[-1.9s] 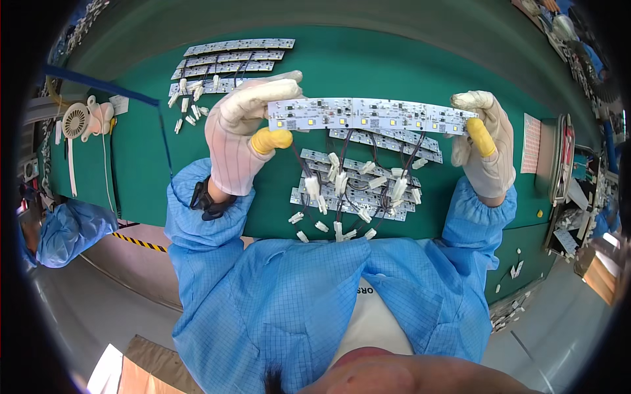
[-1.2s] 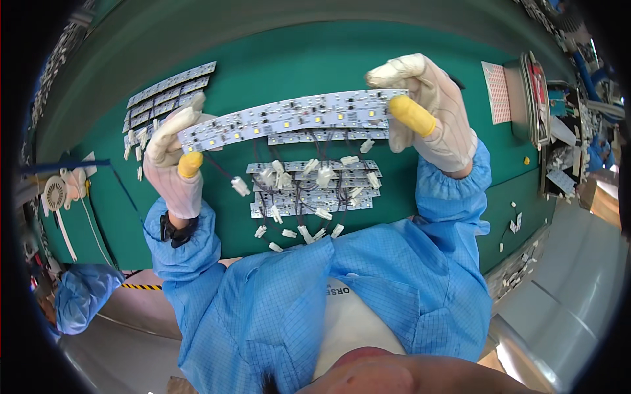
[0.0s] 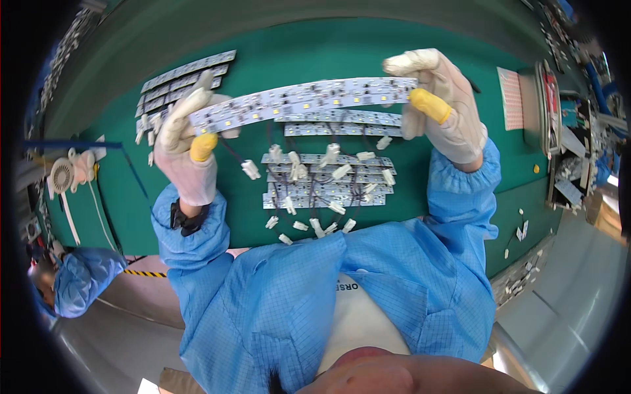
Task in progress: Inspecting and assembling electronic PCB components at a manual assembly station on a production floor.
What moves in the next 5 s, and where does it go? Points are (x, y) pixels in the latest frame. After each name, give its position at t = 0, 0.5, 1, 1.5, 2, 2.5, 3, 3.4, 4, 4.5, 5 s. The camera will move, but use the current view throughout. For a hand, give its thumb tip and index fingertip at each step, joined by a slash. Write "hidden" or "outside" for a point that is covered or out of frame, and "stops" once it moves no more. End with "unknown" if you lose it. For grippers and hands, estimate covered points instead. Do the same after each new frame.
white LED circuit board with wires: (304, 98) (293, 101) (310, 100) (298, 94) (311, 86) (308, 88) (300, 90) (188, 61) hidden hidden hidden
stack of LED circuit boards: (182, 85) (182, 85) (182, 85) (182, 85) (182, 85) (182, 85) (182, 85) (183, 90) (172, 98) (142, 13) (118, 44)
left hand: (212, 134)/(202, 88) (219, 152)/(210, 98) (216, 96)/(216, 74) (207, 140)/(204, 86) (214, 108)/(219, 89) (203, 107)/(223, 98) (219, 110)/(231, 84) (146, 74)/(149, 58) (175, 134)/(149, 89) (140, 1)/outside (207, 87)/(197, 33)
right hand: (426, 94)/(398, 66) (423, 90)/(392, 68) (441, 138)/(382, 75) (430, 90)/(388, 61) (417, 71)/(392, 77) (403, 70)/(389, 83) (388, 85)/(371, 63) (363, 89)/(352, 70) (355, 100)/(343, 81) (361, 96)/(349, 78) (375, 128)/(353, 99)

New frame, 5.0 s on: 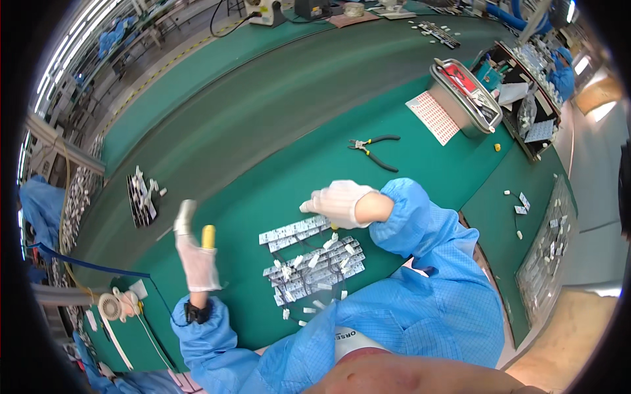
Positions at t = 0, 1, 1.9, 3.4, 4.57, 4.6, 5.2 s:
white LED circuit board with wires: (294, 229) (274, 217) (268, 228) (272, 220) (260, 225) stops
left hand: (209, 236)/(188, 203) (249, 269)/(227, 238) (235, 278)/(218, 244) (214, 254)/(211, 231) (215, 247)/(203, 230) (215, 248)/(203, 230) (223, 264)/(210, 236)
right hand: (334, 218)/(308, 207) (324, 168)/(310, 153) (330, 180)/(312, 162) (320, 202)/(301, 188) (316, 203)/(305, 182) (316, 203)/(305, 181) (318, 185)/(305, 171)

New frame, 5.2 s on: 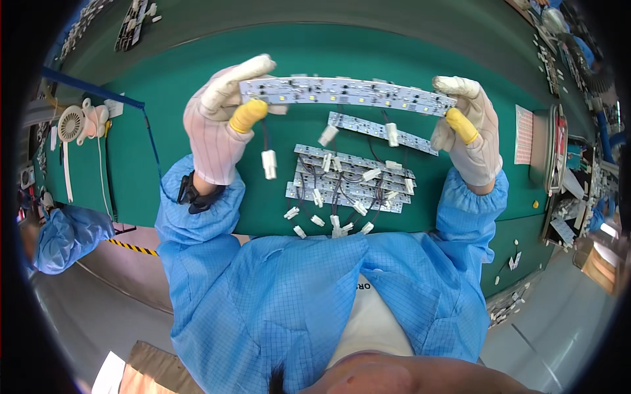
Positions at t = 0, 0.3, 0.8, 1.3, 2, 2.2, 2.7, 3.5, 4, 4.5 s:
white LED circuit board with wires: (350, 92) (349, 97) (343, 94) (358, 96) (346, 92) (352, 95) (253, 86) (223, 92) stops
white LED circuit board with wires: (385, 132) (385, 132) (385, 132) (385, 132) (385, 132) (385, 132) (385, 132) (379, 136) (382, 148) (377, 149)
left hand: (268, 113)/(265, 63) (267, 70)/(265, 49) (258, 128)/(254, 62) (261, 81)/(274, 64) (250, 82)/(270, 75) (251, 99)/(275, 74) (185, 82)/(201, 69) (313, 186)/(298, 105) (315, 206)/(306, 139) (303, 215)/(291, 138)
right hand: (463, 112)/(442, 81) (464, 143)/(430, 91) (443, 91)/(423, 76) (462, 117)/(436, 111) (449, 93)/(426, 109) (458, 98)/(433, 102) (425, 147)/(425, 107) (488, 162)/(480, 127) (488, 155)/(468, 122) (484, 150)/(464, 124)

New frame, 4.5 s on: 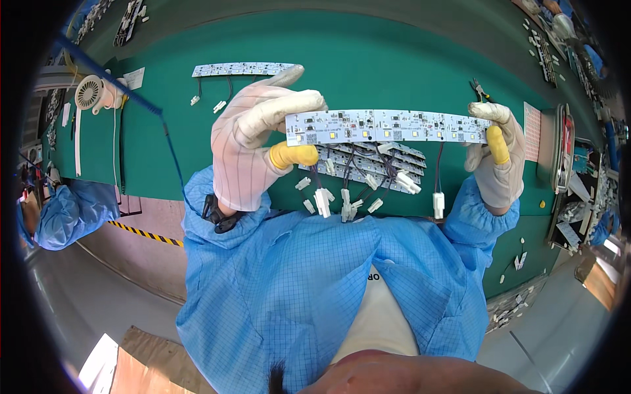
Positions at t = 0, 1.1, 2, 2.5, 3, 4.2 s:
white LED circuit board with wires: (390, 125) (360, 117) (362, 107) (358, 108) (358, 105) (359, 101)
left hand: (319, 168)/(312, 97) (260, 135)/(255, 79) (257, 109)/(244, 65) (286, 150)/(274, 79) (272, 94)/(256, 58) (255, 78)/(251, 56)
right hand: (491, 126)/(473, 105) (458, 131)/(449, 103) (474, 145)/(444, 93) (490, 130)/(445, 84) (464, 136)/(447, 99) (476, 147)/(432, 96)

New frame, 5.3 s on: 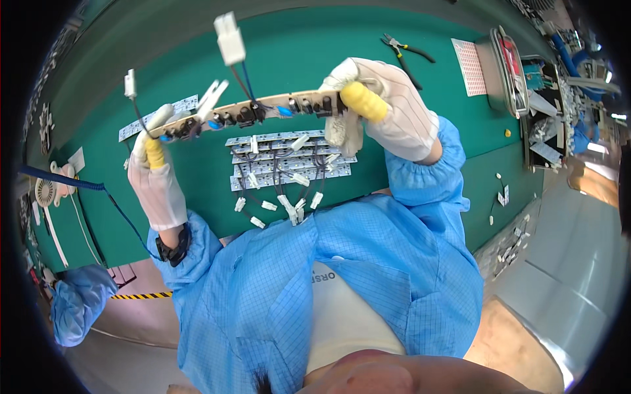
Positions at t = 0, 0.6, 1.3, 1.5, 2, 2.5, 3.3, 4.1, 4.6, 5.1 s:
white LED circuit board with wires: (246, 112) (243, 104) (161, 96) stops
white LED circuit board with wires: (284, 137) (284, 137) (288, 124) (262, 120) (275, 118) (277, 118) (259, 123) (254, 124) (256, 120) (246, 121)
left hand: (150, 131)/(165, 114) (151, 137)/(167, 103) (110, 109)/(100, 97) (128, 166)/(205, 107) (212, 165)/(201, 116) (229, 177)/(204, 130) (179, 191)/(173, 133) (165, 172)/(154, 126) (160, 154)/(165, 119) (183, 181)/(167, 126)
right hand: (351, 96)/(331, 95) (356, 52)/(326, 63) (341, 119)/(331, 112) (327, 123)/(326, 102) (335, 113)/(331, 76) (386, 71)/(362, 57) (387, 92)/(346, 73) (352, 99)/(334, 75) (356, 112)/(329, 85) (368, 79)/(334, 58)

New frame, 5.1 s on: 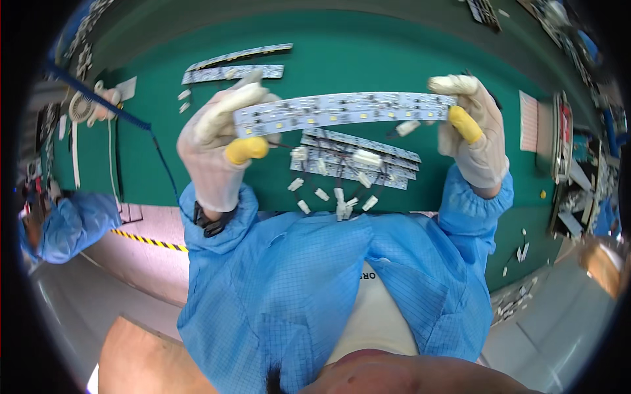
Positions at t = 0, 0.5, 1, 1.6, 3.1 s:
left hand: (268, 143)/(258, 83) (260, 108)/(252, 73) (254, 125)/(259, 88) (270, 128)/(260, 78) (248, 101)/(242, 71)
right hand: (465, 112)/(437, 80) (460, 123)/(433, 93) (478, 119)/(434, 94) (466, 115)/(441, 91) (454, 114)/(423, 89)

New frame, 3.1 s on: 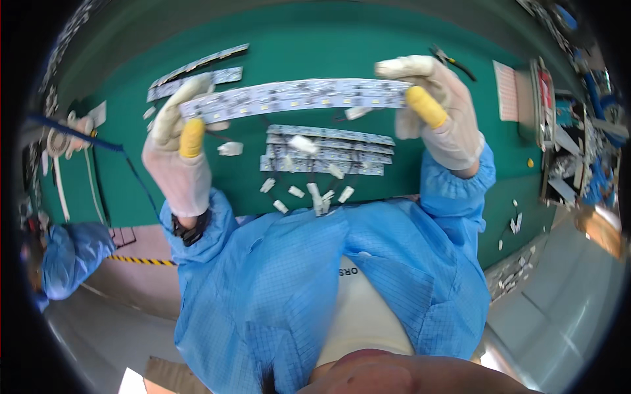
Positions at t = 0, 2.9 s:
white LED circuit board with wires: (296, 96) (201, 54)
left hand: (200, 112)/(195, 81) (152, 73)/(153, 56)
right hand: (415, 89)/(382, 69) outside

